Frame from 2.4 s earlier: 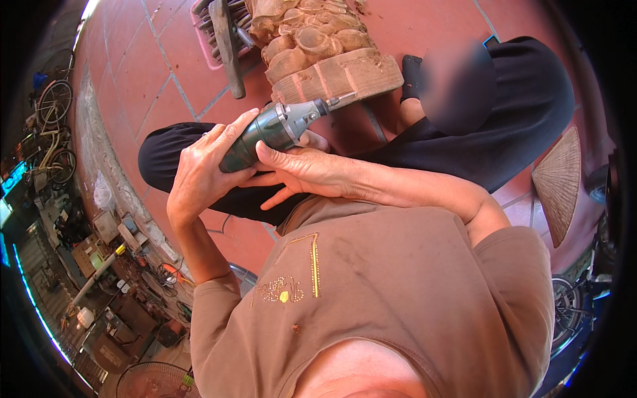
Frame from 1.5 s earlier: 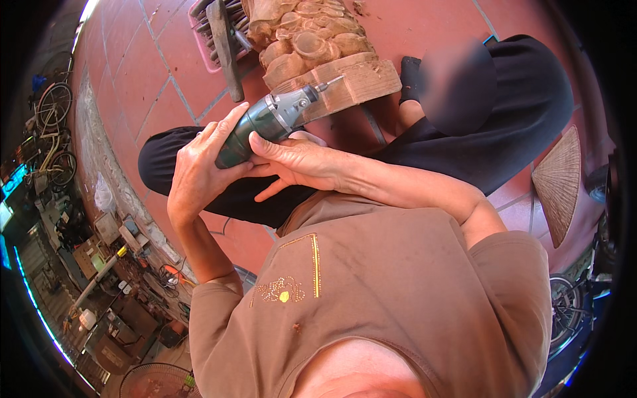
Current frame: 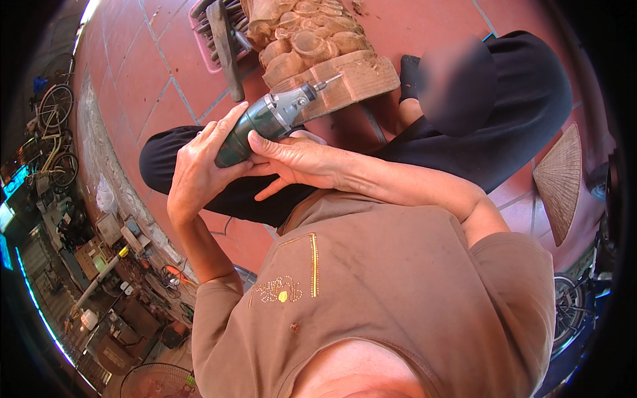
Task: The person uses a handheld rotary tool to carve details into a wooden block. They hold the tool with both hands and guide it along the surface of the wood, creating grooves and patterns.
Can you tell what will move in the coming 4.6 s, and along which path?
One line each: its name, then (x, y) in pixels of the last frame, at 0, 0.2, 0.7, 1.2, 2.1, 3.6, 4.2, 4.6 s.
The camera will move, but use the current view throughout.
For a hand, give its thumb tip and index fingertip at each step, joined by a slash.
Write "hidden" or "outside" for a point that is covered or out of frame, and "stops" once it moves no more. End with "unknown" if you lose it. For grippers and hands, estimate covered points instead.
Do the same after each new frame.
green and silver rotary tool: (264, 120) (265, 123) (266, 130) (267, 135) (271, 130) (272, 128) (271, 125) (269, 119)
right hand: (250, 132)/(234, 152) (250, 135)/(233, 153) (252, 143)/(232, 156) (254, 149)/(232, 160) (258, 145)/(235, 154) (260, 143)/(237, 151) (259, 138)/(236, 155) (256, 131)/(235, 150)

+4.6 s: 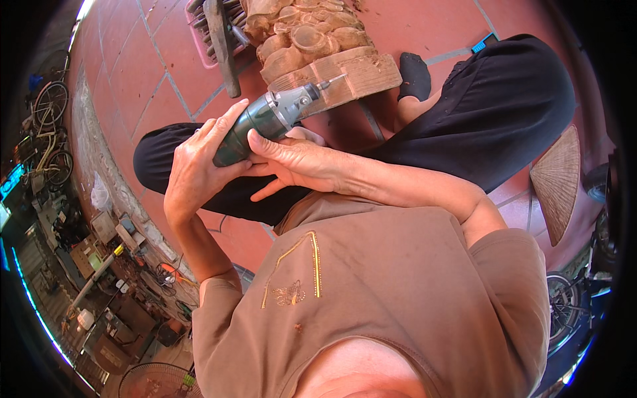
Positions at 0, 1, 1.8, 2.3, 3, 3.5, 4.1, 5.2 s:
green and silver rotary tool: (264, 118) (264, 119) (268, 133) (269, 135) (265, 123) (262, 116) (265, 125) (264, 120)
left hand: (248, 163)/(245, 98) (248, 163)/(245, 100) (246, 175)/(250, 111) (248, 176)/(252, 113) (250, 167)/(248, 102) stops
right hand: (251, 131)/(230, 149) (251, 131)/(231, 150) (254, 149)/(230, 162) (257, 149)/(232, 160) (253, 137)/(229, 153) (250, 129)/(231, 148) (253, 140)/(230, 155) (251, 134)/(231, 153)

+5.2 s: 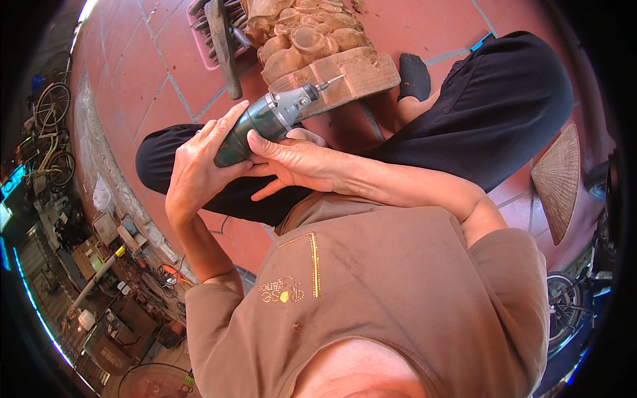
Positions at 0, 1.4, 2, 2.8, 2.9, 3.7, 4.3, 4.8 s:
green and silver rotary tool: (264, 118) (276, 119) (284, 114) (286, 116) (287, 114) (287, 110) stops
left hand: (248, 163)/(246, 100) (252, 161)/(257, 96) (256, 158)/(266, 91) (252, 161)/(264, 95) (252, 161)/(264, 94) (252, 155)/(265, 88) stops
right hand: (251, 132)/(232, 151) (261, 134)/(236, 142) (270, 130)/(241, 136) unknown

